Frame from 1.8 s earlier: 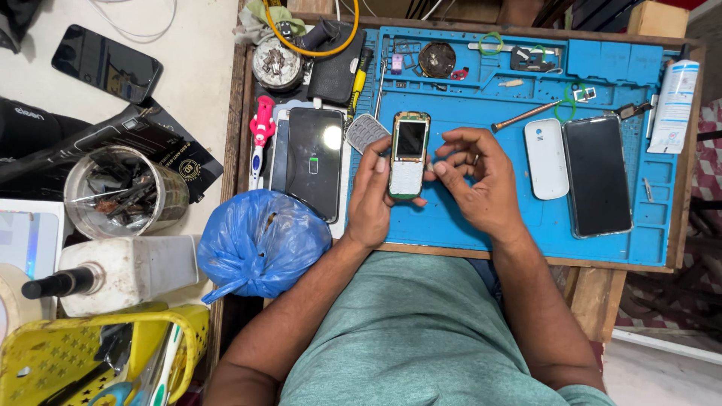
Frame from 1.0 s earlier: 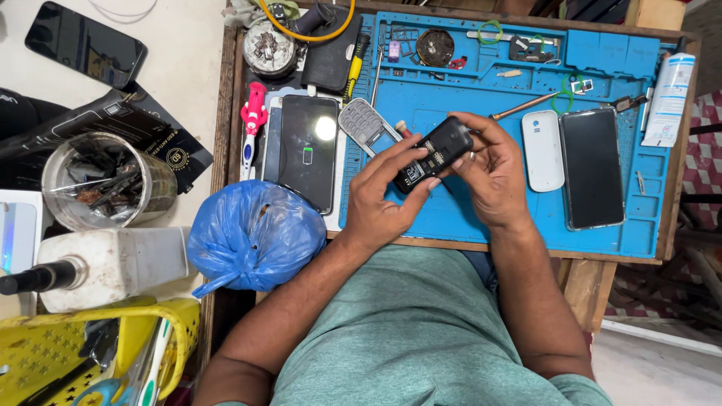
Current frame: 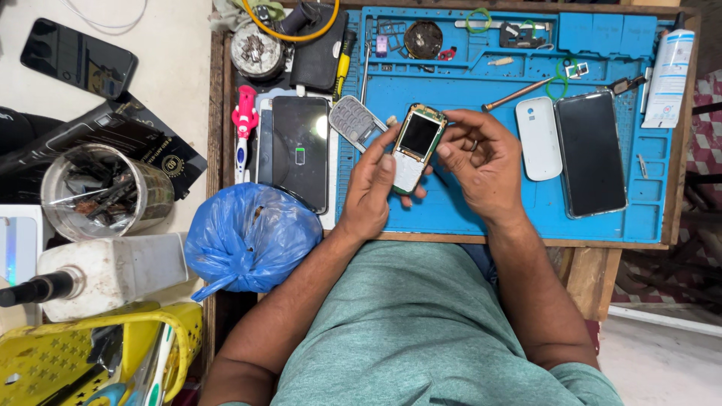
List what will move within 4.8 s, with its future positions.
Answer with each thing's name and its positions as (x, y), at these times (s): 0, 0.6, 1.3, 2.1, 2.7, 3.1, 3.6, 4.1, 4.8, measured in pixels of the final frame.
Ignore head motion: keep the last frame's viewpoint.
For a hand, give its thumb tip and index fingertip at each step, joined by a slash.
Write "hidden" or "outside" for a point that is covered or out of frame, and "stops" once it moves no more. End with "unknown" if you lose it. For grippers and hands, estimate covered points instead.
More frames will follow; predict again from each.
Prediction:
opened keypad phone with green circuit board: (414, 150) (366, 140) (392, 144) (400, 146) (392, 139) (338, 122) (311, 148) (354, 140) (365, 155)
grey phone front cover with keypad: (360, 124) (360, 124) (360, 124) (360, 124) (360, 124) (360, 124) (360, 124) (379, 107) (397, 96)
red-handled screwdriver: (395, 124) (395, 124) (395, 124) (395, 124) (395, 124) (395, 124) (395, 124) (413, 104) (434, 115)
left hand: (389, 157)/(403, 123) (391, 164)/(356, 116) (420, 166)/(390, 102) (422, 172)/(398, 108) (419, 161)/(387, 108) (350, 149)/(346, 99) (294, 176)/(315, 115) (376, 153)/(338, 116) (386, 173)/(347, 117)
right hand: (439, 148)/(447, 116) (445, 158)/(447, 142) (454, 165)/(449, 154) (458, 165)/(450, 155) (463, 166)/(456, 155) (459, 163)/(459, 155) (399, 184)/(409, 142) (389, 146)/(402, 108) (335, 122)/(365, 113)

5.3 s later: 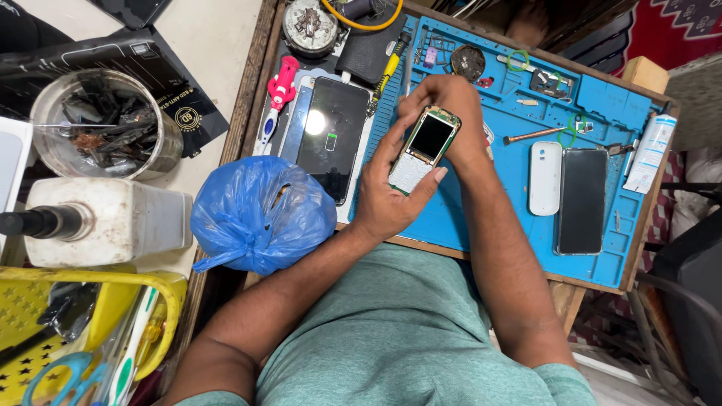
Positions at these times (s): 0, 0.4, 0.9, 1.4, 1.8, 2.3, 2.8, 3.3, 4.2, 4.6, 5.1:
opened keypad phone with green circuit board: (423, 151) (436, 160) (447, 171) (461, 185) (459, 188) (457, 191) (455, 193) (460, 194) (461, 189) (464, 188) (461, 175)
metal tweezers: (407, 81) (545, 78) (579, 143) (570, 158) (558, 162) (546, 158) (542, 157) (546, 159) (564, 164) (549, 165) (550, 210)
left hand: (441, 173)/(414, 110) (455, 188)/(431, 122) (458, 194)/(452, 133) (457, 202)/(480, 153) (454, 203)/(477, 157) (448, 204)/(478, 166) (447, 210)/(475, 168) (455, 211)/(481, 167) (468, 212)/(480, 163) (470, 210)/(482, 155) (463, 202)/(476, 154)
right hand: (405, 102)/(413, 106) (540, 84)/(541, 77) (567, 148)/(568, 127) (537, 162)/(552, 150) (519, 167)/(532, 155) (510, 167)/(519, 162) (510, 168)/(516, 162) (513, 172)/(521, 162) (532, 168)/(537, 160) (516, 177)/(522, 166) (493, 197)/(506, 191)

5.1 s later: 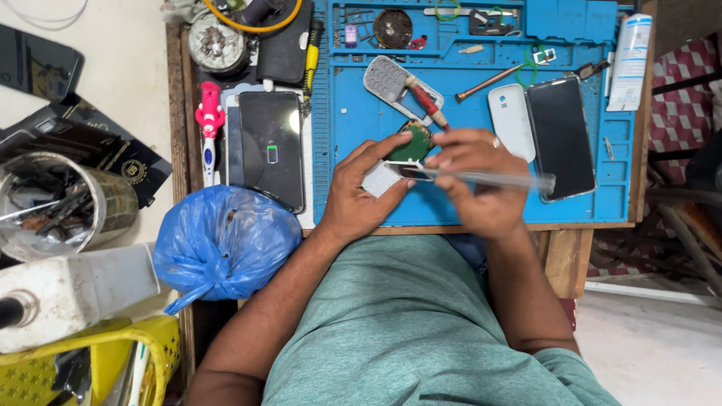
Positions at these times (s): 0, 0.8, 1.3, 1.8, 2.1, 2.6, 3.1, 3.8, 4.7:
opened keypad phone with green circuit board: (399, 159) (380, 146) (375, 143) (379, 147) (388, 155) (373, 144) (370, 142) (370, 141) (399, 154)
metal tweezers: (487, 178) (378, 260) (393, 261) (475, 213) (493, 171) (419, 137) hidden hidden (373, 159)
left hand: (411, 186)/(408, 134) (404, 174)/(385, 129) (400, 170)/(344, 112) (402, 172)/(336, 119) (405, 178)/(352, 128) (401, 172)/(339, 115) (398, 168)/(340, 110) (392, 167)/(341, 103) (395, 162)/(405, 150)
right hand: (430, 177)/(441, 168) (375, 239)/(374, 240) (386, 247)/(387, 243) (447, 191)/(463, 187) (458, 163)/(468, 149) (415, 163)/(424, 131) (402, 175)/(401, 146) (379, 198)/(386, 174) (426, 149)/(432, 136)

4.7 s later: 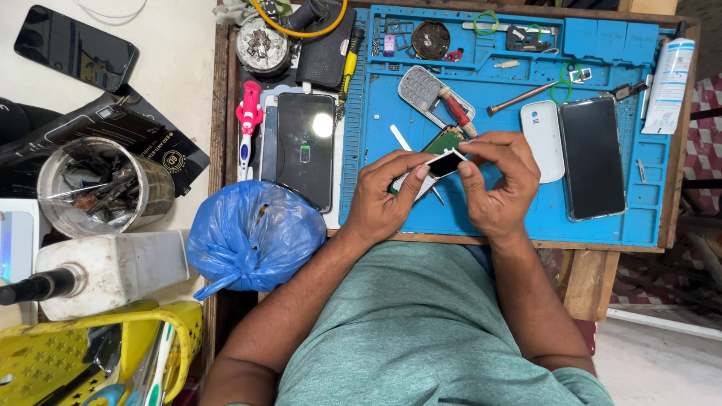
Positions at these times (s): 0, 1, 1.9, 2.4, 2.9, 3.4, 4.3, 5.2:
left hand: (428, 169)/(437, 158) (432, 179)/(439, 170) (441, 193)/(450, 175) (442, 190)/(448, 173) (435, 179)/(438, 168) (433, 179)/(437, 168) (426, 169)/(432, 156) (424, 166)/(429, 153)
right hand: (459, 159)/(466, 146) (465, 165)/(455, 163) (467, 156)/(471, 157) (467, 156)/(474, 144) (470, 168)/(468, 158) (469, 167)/(463, 160) (504, 173)/(509, 168) (467, 159)/(465, 143)

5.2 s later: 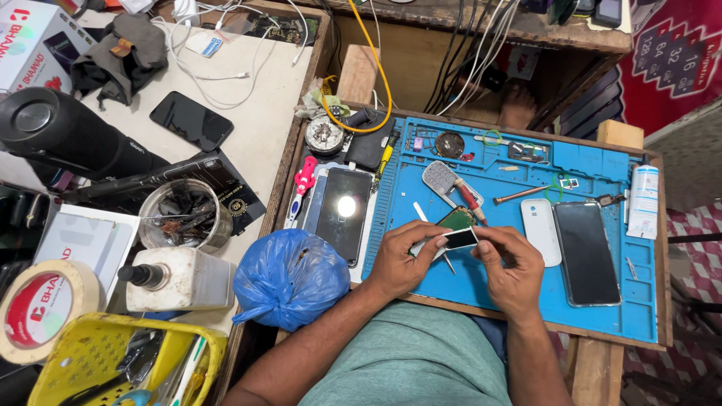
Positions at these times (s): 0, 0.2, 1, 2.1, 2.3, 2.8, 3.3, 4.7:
left hand: (444, 241)/(448, 232) (444, 241)/(451, 234) (447, 247)/(455, 237) (444, 242)/(450, 235) (446, 245)/(453, 236) (450, 250)/(456, 242) (450, 253)/(456, 243) (454, 258)/(456, 244)
right hand: (479, 241)/(477, 229) (481, 242)/(477, 231) (483, 243)/(479, 241) (480, 246)/(480, 238) (483, 242)/(483, 235) (481, 246)/(485, 238) (482, 246)/(481, 240) (481, 245)/(483, 245)

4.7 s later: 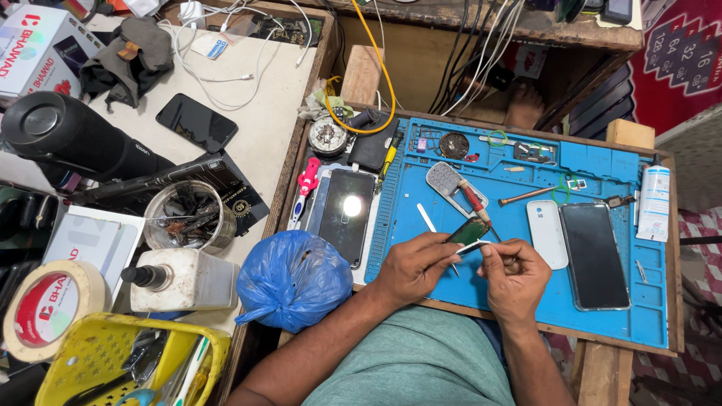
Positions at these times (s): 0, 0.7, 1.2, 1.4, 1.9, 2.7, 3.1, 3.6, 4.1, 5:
opened keypad phone with green circuit board: (460, 240) (457, 242) (460, 252) (457, 251) (454, 260) (453, 264) (453, 264) (458, 251) stops
left hand: (458, 260)/(460, 247) (446, 245)/(453, 240) (453, 251)/(458, 251) stops
right hand: (486, 247)/(487, 248) (482, 251)/(484, 241) (478, 259)/(477, 255) (480, 263)/(481, 242) (464, 288)/(469, 244) (470, 283)/(472, 251) (468, 286)/(471, 254) (483, 259)/(491, 240) (484, 257)/(486, 246) (484, 249)/(487, 241)

